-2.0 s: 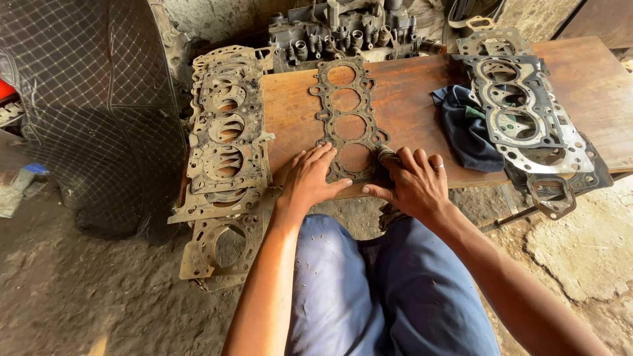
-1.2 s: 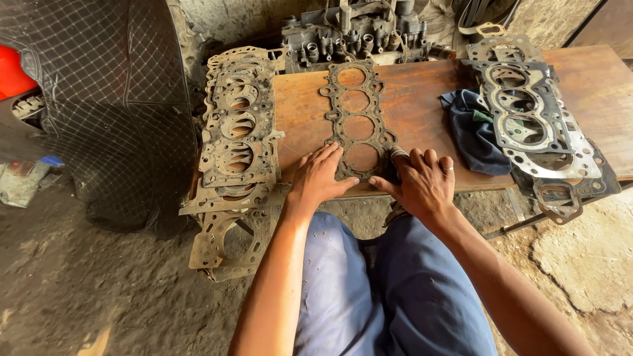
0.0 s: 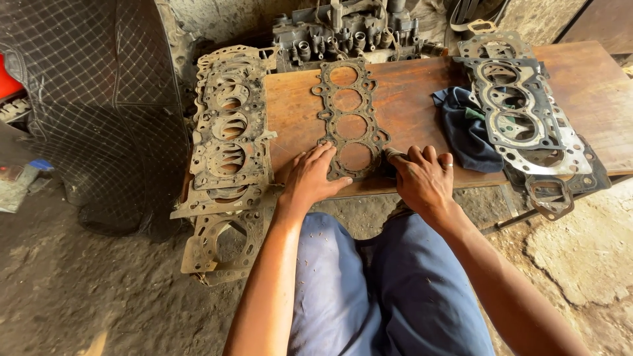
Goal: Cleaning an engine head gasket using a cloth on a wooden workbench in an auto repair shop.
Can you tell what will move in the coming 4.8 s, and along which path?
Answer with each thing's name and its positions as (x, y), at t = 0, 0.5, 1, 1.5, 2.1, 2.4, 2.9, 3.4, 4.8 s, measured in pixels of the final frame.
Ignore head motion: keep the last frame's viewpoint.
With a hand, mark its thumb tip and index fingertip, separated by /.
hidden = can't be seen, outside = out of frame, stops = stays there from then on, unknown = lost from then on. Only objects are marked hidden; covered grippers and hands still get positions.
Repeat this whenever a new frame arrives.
right hand: (396, 170)/(396, 165) (397, 166)/(393, 157) (403, 179)/(400, 172) (398, 169)/(394, 164) (402, 161)/(405, 154) (375, 165)/(395, 169) (368, 175)/(388, 169) (366, 186)/(383, 177) (386, 157)/(387, 159)

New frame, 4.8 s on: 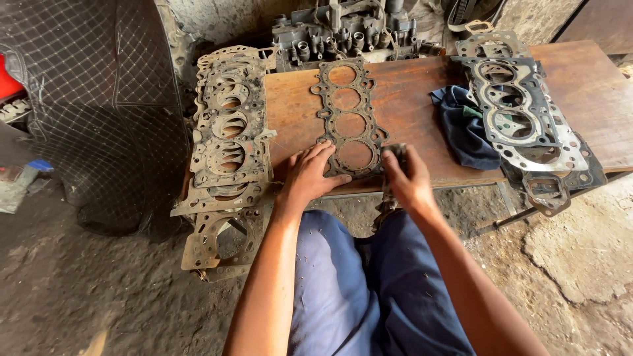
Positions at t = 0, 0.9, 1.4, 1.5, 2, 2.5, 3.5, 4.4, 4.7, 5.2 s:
dirty brown rag: (392, 182) (408, 176) (413, 170) (416, 167) (422, 163) (430, 167) (436, 192) (394, 211) stops
right hand: (383, 155)/(384, 158) (414, 152)/(416, 150) (428, 142)/(430, 137) (430, 140)/(434, 136) (419, 152)/(439, 129) (418, 164)/(453, 126) (438, 160)/(460, 136) (376, 194)/(386, 194) (371, 190)/(383, 185) (368, 199)/(378, 194)

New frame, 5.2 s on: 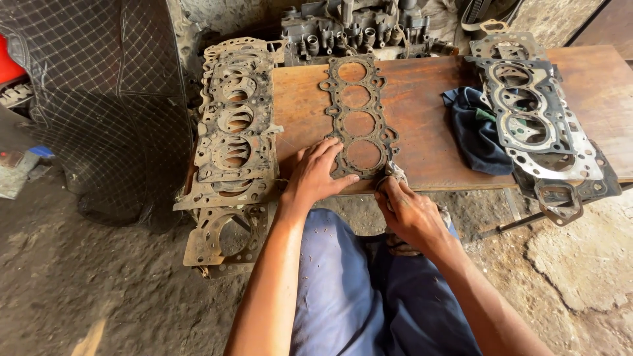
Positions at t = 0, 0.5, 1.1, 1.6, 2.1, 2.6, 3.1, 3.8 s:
dark four-bore head gasket: (357, 110) (358, 110) (358, 110) (358, 110) (358, 110) (358, 110) (349, 108) (345, 114)
left hand: (359, 179)/(343, 146) (359, 179)/(340, 141) (357, 178)/(340, 142) (358, 179)/(341, 141) (357, 178)/(340, 140) (358, 179)/(341, 141) (371, 178)/(349, 141) (382, 181)/(355, 130)
right hand: (377, 201)/(388, 195) (385, 205)/(397, 199) (376, 195)/(388, 190) (393, 210)/(406, 206) (363, 199)/(384, 196) (353, 207)/(377, 200) (366, 195)/(392, 191) (378, 194)/(409, 183)

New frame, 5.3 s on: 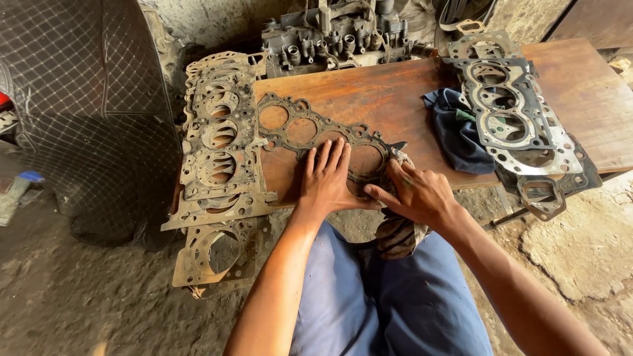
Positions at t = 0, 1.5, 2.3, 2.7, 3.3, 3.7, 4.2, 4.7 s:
right hand: (367, 191)/(398, 179) (375, 214)/(390, 198) (394, 177)/(397, 157) (387, 179)/(396, 159) (380, 203)/(388, 178) (380, 205)/(386, 182) (379, 189)/(387, 168) (386, 206)/(391, 184)

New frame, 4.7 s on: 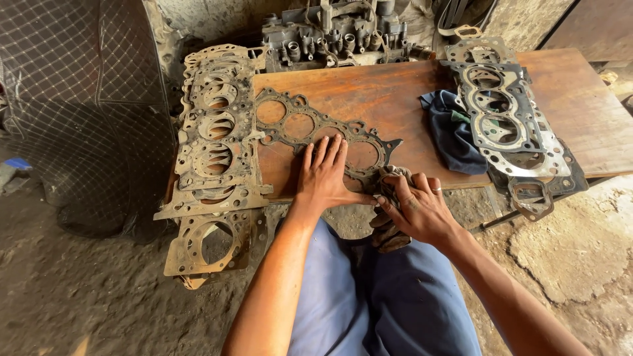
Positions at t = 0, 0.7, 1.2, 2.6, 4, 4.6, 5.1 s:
dark four-bore head gasket: (315, 133) (314, 131) (313, 130) (315, 148) (316, 156) stops
left hand: (377, 203)/(343, 142) (373, 200)/(344, 141) (369, 199)/(344, 141) (386, 189)/(350, 156) (387, 194)/(348, 143) stops
right hand: (381, 201)/(386, 180) (365, 186)/(377, 167) (366, 194)/(379, 175) (378, 163)/(390, 151) (389, 192)/(400, 179) (377, 161)/(393, 149) (379, 180)/(394, 163)

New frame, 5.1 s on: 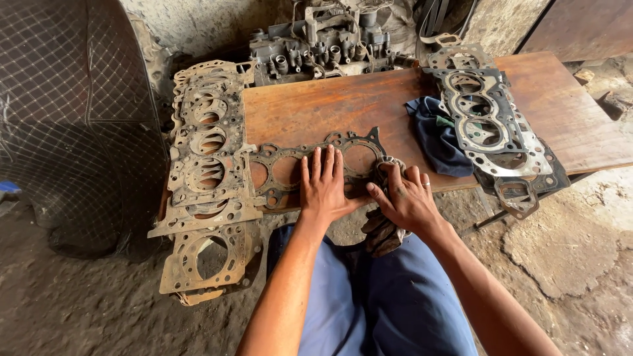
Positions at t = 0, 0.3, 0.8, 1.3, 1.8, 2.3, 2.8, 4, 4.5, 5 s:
dirty brown rag: (387, 211) (387, 214) (387, 218) (389, 209) (390, 216) (389, 221) (411, 219) (388, 215) (390, 219) (392, 212)
left hand: (374, 201)/(338, 152) (373, 199)/(339, 152) (377, 200)/(339, 154) (375, 197)/(339, 153) (376, 200)/(339, 154) (378, 198)/(340, 154) (378, 200)/(339, 154) (377, 196)/(339, 153) (374, 194)/(336, 151) (343, 192)/(309, 144)
right hand: (369, 187)/(382, 170) (372, 200)/(385, 183) (377, 211)/(391, 194) (367, 188)/(386, 165) (381, 206)/(393, 188) (387, 220)/(395, 198) (429, 215)/(438, 197) (380, 211)/(393, 189) (392, 223)/(396, 196) (381, 229)/(397, 179)

